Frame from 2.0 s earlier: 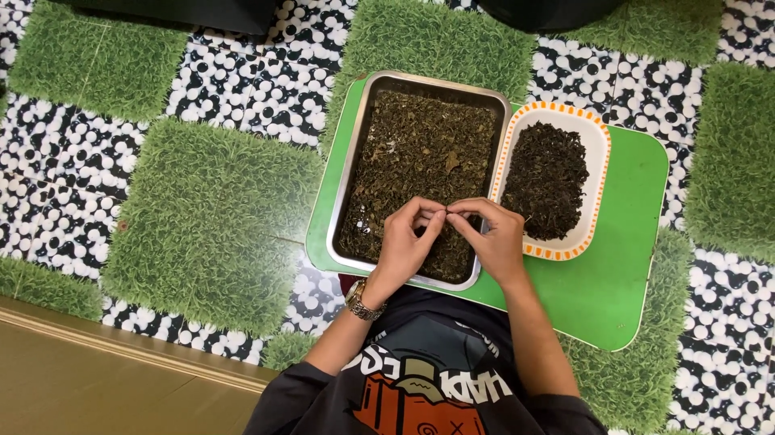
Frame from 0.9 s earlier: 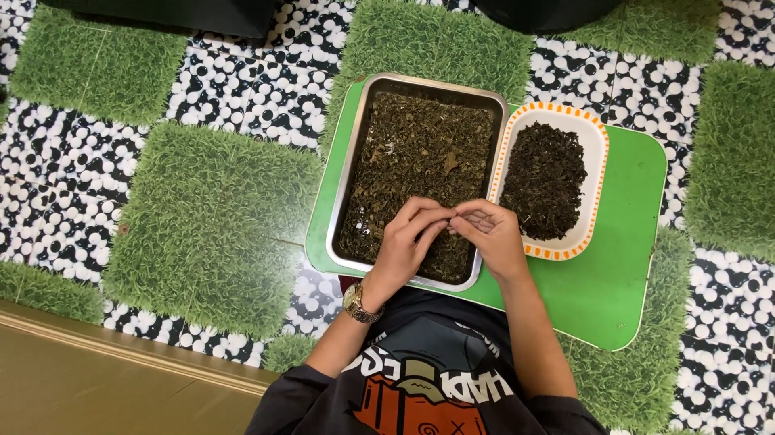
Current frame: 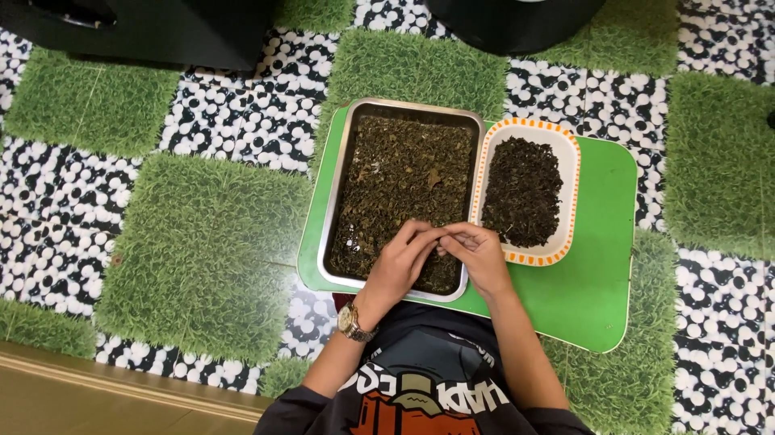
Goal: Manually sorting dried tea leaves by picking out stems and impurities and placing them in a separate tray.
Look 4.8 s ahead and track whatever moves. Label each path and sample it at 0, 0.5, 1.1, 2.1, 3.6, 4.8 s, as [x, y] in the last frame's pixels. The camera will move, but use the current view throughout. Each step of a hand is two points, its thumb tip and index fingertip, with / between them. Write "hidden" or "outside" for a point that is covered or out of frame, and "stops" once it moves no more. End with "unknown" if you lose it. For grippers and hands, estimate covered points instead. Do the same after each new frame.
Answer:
left hand: [434, 241]/[448, 229] [432, 245]/[443, 233] [428, 239]/[433, 232] [438, 255]/[443, 250] [417, 278]/[411, 236] [412, 219]/[404, 182]
right hand: [440, 240]/[439, 232] [441, 236]/[435, 231] [434, 236]/[432, 230] [446, 264]/[446, 255] [443, 275]/[441, 247] [425, 219]/[422, 196]

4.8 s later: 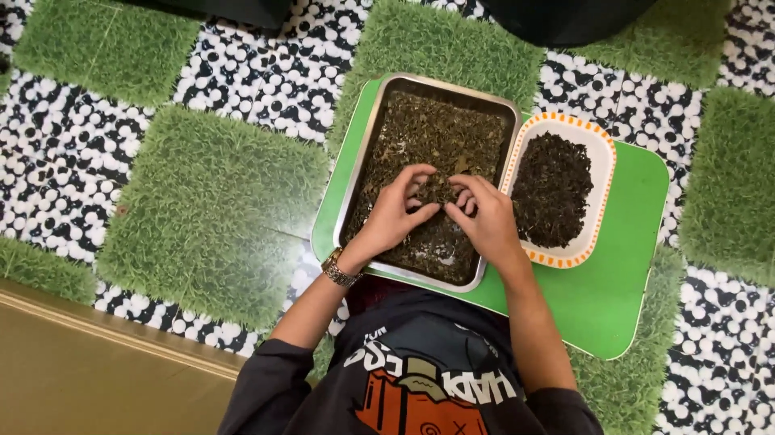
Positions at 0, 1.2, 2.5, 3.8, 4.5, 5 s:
left hand: [439, 204]/[436, 165] [429, 202]/[424, 165] [420, 216]/[421, 196] [413, 215]/[414, 207] [412, 219]/[415, 212] [433, 224]/[432, 216]
right hand: [451, 205]/[452, 182] [430, 185]/[428, 179] [570, 209]/[570, 203] [434, 203]/[433, 197] [441, 204]/[441, 202] [447, 220]/[445, 216]

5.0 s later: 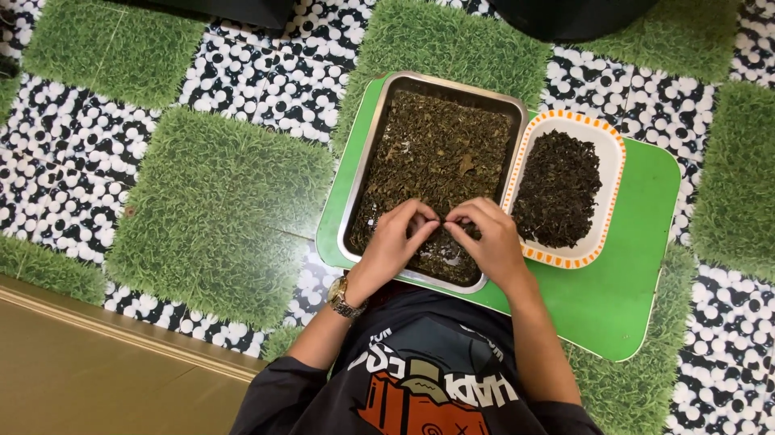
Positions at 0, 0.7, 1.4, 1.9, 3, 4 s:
left hand: [435, 227]/[434, 219] [417, 240]/[412, 235] [438, 268]/[434, 265] [431, 254]/[428, 254] [424, 248]/[418, 236] [437, 241]/[434, 235]
right hand: [449, 223]/[447, 219] [436, 207]/[437, 204] [437, 265]/[441, 264] [508, 248]/[508, 243] [448, 215]/[448, 208] [439, 239]/[439, 232]

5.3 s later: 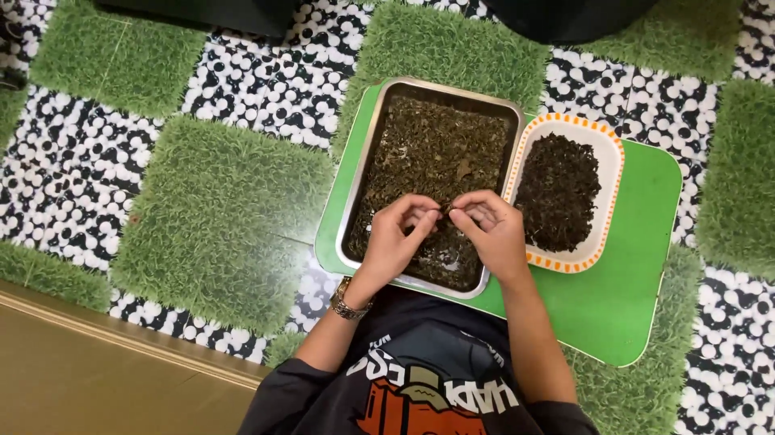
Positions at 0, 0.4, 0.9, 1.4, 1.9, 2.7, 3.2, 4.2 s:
dark tea stem with leaf: [444, 210] [448, 211] [454, 217] [451, 225] [434, 244] hidden hidden hidden
left hand: [433, 213]/[438, 204] [444, 219]/[443, 204] [447, 218]/[450, 216] [430, 226]/[430, 228] [430, 247]/[430, 244] [425, 249]/[424, 247] [397, 145]/[393, 134] [399, 204]/[402, 196]
right hand: [449, 212]/[455, 204] [455, 215]/[461, 207] [458, 222]/[463, 215] [457, 226]/[459, 223] [439, 246]/[439, 243] [457, 247]/[454, 241] [467, 254]/[465, 249] [460, 257]/[457, 252]

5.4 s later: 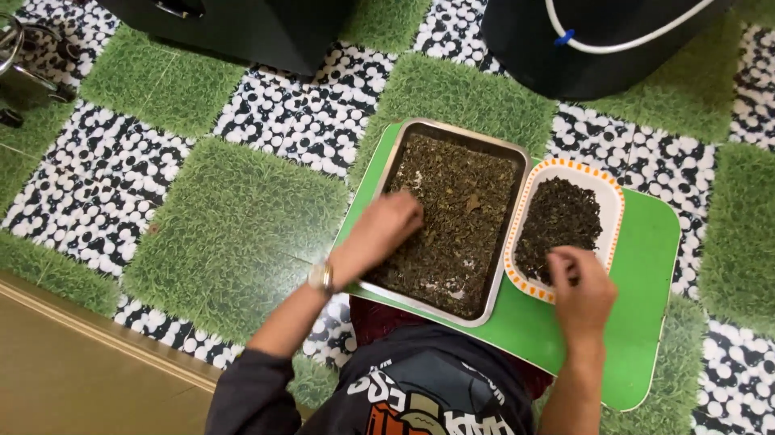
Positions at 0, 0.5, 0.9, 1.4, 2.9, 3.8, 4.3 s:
left hand: [417, 225]/[414, 219] [429, 168]/[426, 156] [439, 142]/[435, 147] [425, 170]/[421, 160] [442, 272]/[440, 271] [443, 284]/[440, 279] [444, 286]/[438, 284]
right hand: [552, 257]/[556, 253] [553, 264]/[558, 263] [552, 268]/[557, 269] [549, 266]/[552, 265] [462, 283]/[463, 271] [446, 283]/[444, 279] [446, 283]/[444, 279]

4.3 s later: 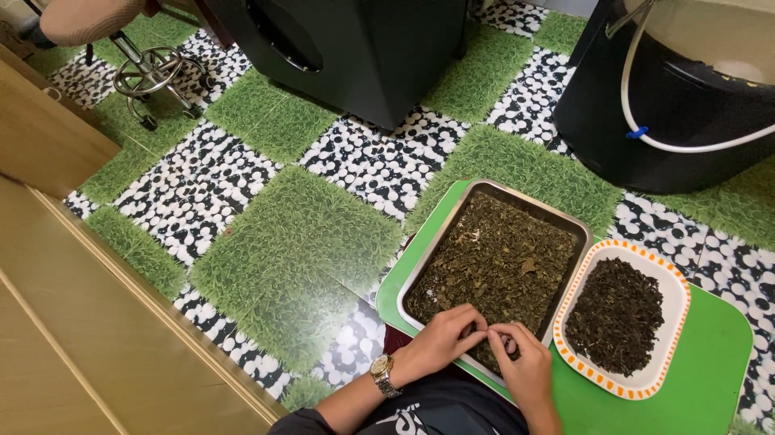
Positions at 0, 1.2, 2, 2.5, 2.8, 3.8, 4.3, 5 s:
right hand: [489, 335]/[488, 332] [505, 333]/[509, 330] [511, 312]/[526, 294] [483, 306]/[500, 266] [491, 298]/[498, 272] [497, 296]/[502, 271] [498, 288]/[501, 270] [490, 296]/[492, 282]

